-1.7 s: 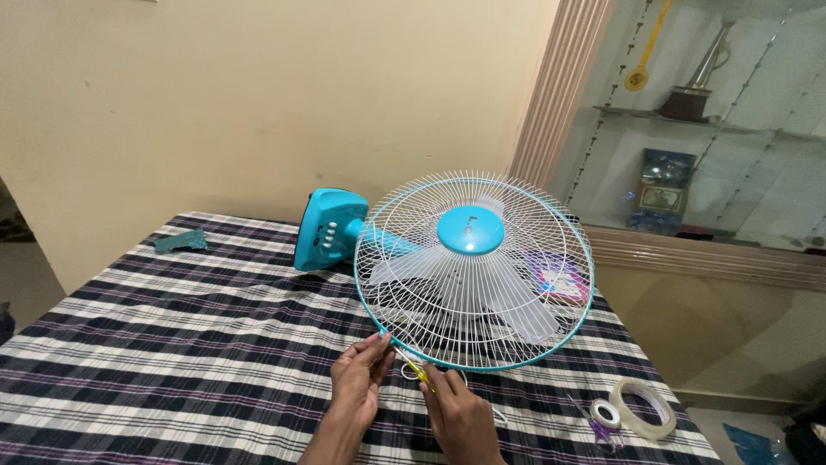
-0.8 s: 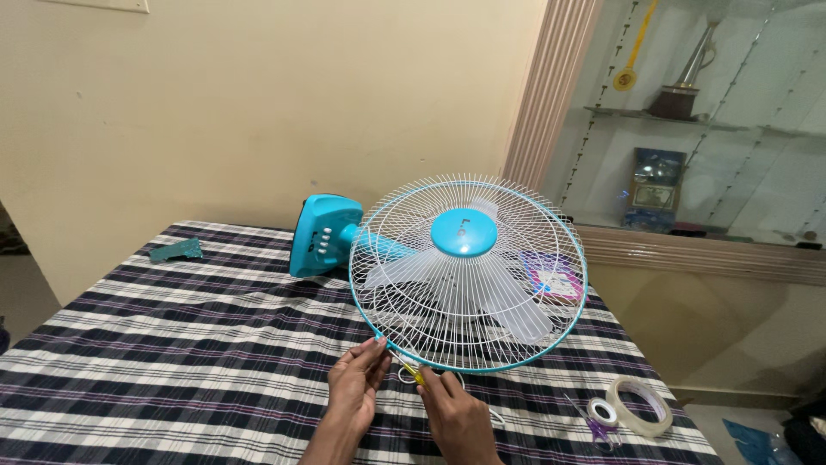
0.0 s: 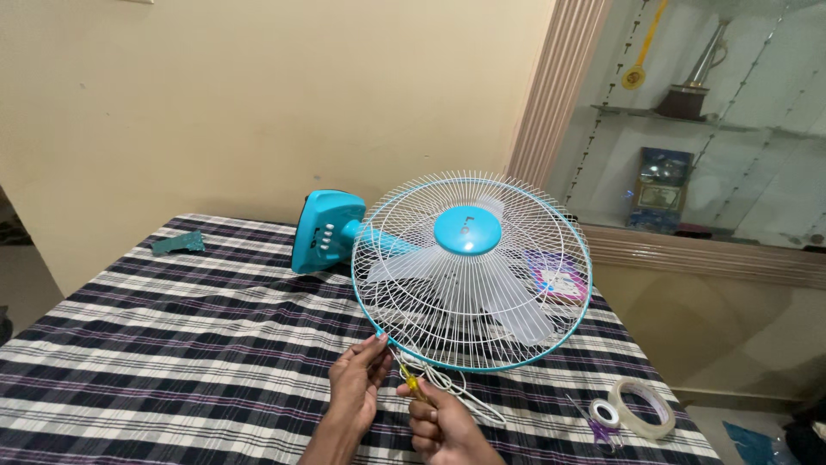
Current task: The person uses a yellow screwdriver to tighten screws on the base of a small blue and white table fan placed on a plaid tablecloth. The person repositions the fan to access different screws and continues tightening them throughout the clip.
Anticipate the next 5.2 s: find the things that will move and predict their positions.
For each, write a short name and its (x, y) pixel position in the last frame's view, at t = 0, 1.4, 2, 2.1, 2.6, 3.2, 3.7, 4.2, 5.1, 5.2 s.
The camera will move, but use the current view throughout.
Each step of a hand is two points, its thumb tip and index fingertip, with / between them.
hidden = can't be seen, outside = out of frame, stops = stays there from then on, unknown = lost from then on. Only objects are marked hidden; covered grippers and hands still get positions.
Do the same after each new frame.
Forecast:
yellow screwdriver: (412, 382) (414, 373) (413, 372) (415, 373) (419, 373) (416, 368) (415, 369) (416, 381) (440, 369) (430, 381)
right hand: (424, 381)/(403, 394) (417, 387)/(423, 366) (416, 387)/(422, 365) (416, 385)/(423, 363) (422, 378)/(420, 369) (426, 375)/(423, 372) (419, 382)/(423, 377) (426, 378)/(427, 390) (442, 379)/(446, 361) (434, 393)/(436, 366)

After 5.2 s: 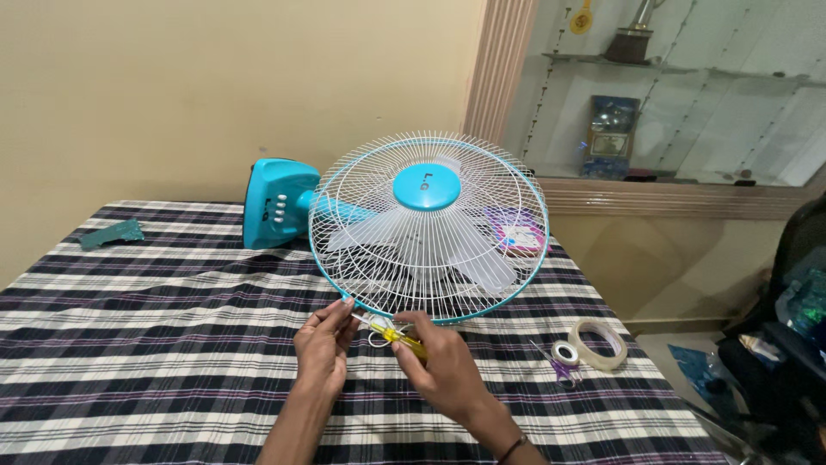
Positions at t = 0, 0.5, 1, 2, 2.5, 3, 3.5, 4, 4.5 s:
right hand: (398, 347)/(398, 322) (395, 348)/(396, 333) (395, 349)/(395, 331) (393, 339)/(387, 339) (414, 328)/(406, 339) (389, 350)/(393, 332) (391, 348)/(392, 329) (389, 350)/(391, 330) (392, 340)/(391, 327)

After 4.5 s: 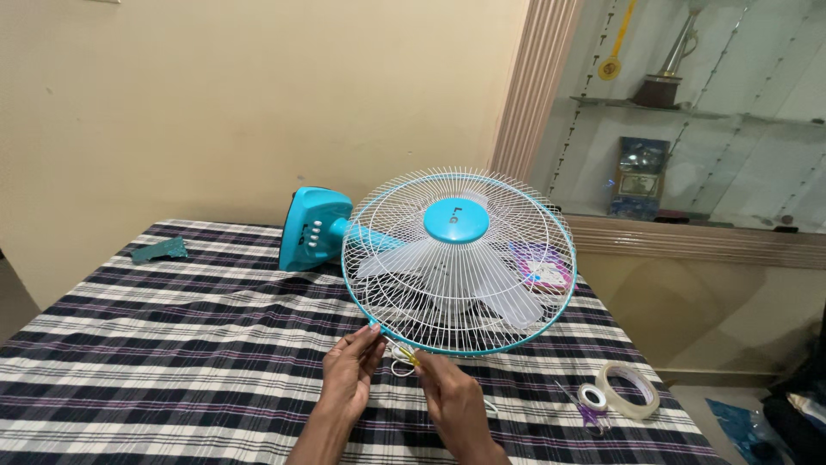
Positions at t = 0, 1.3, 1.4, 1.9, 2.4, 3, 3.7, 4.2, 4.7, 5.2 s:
right hand: (418, 369)/(417, 356) (415, 380)/(420, 357) (415, 379)/(419, 356) (419, 368)/(416, 358) (417, 369)/(414, 355) (415, 366)/(412, 356) (433, 356)/(422, 366) (413, 380)/(419, 356) stops

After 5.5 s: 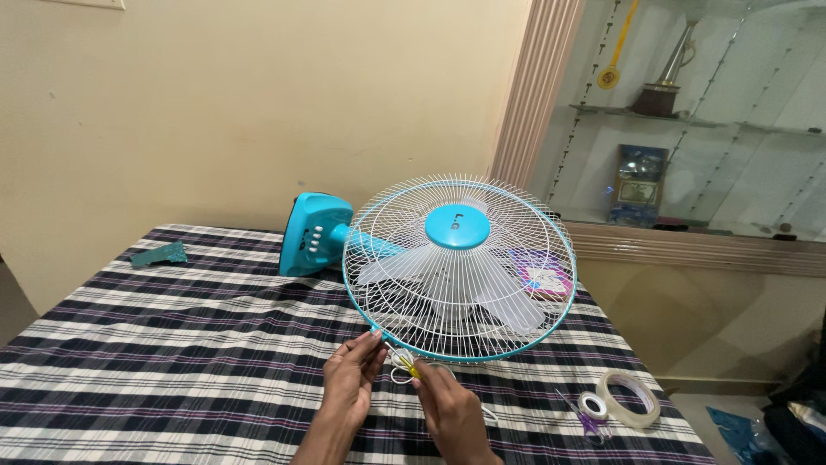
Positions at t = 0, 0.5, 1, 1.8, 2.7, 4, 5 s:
right hand: (415, 383)/(417, 363) (421, 362)/(410, 380) (424, 372)/(401, 382) (401, 382)/(411, 377) (413, 377)/(396, 392) (414, 380)/(420, 362) (417, 375)/(400, 391)

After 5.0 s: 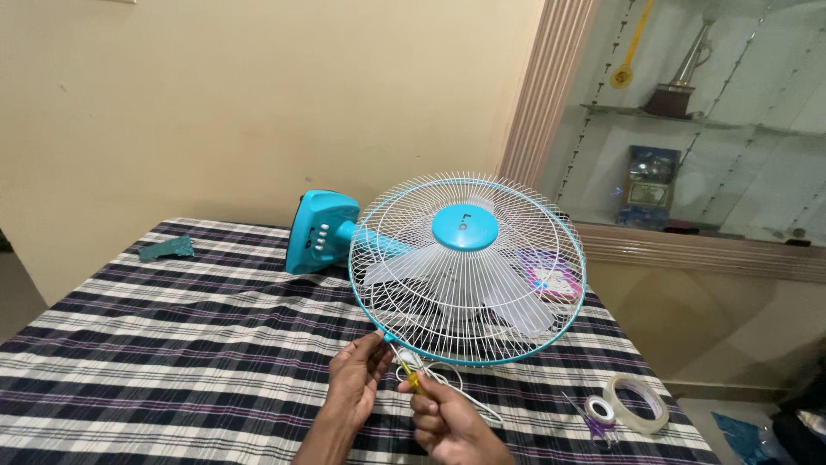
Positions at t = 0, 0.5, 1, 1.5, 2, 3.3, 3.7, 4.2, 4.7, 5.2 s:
yellow screwdriver: (412, 377) (430, 360) (428, 365) (427, 365) (416, 369) (423, 367) (423, 367) (426, 368) (414, 377) (424, 377)
right hand: (423, 374)/(406, 391) (437, 361)/(419, 363) (430, 378)/(429, 356) (434, 376)/(422, 354) (415, 380)/(420, 360) (428, 379)/(433, 364) (428, 378)/(432, 364) (427, 373)/(429, 371) (424, 373)/(412, 391) (435, 374)/(422, 394)

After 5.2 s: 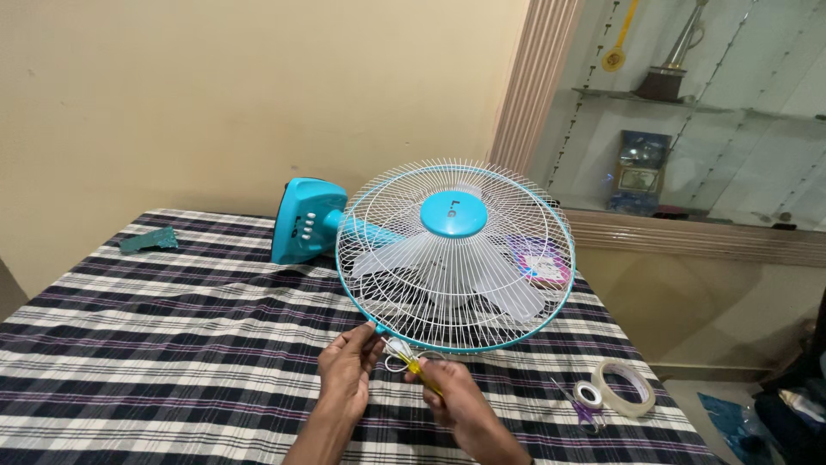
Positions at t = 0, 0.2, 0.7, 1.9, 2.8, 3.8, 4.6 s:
yellow screwdriver: (414, 367) (417, 360) (438, 358) (434, 359) (433, 355) (429, 354) (417, 363)
right hand: (425, 363)/(413, 384) (424, 364)/(422, 370) (438, 369)/(445, 350) (436, 365)/(437, 354) (436, 366)/(438, 347) (435, 362)/(434, 353) (427, 351)/(413, 376)

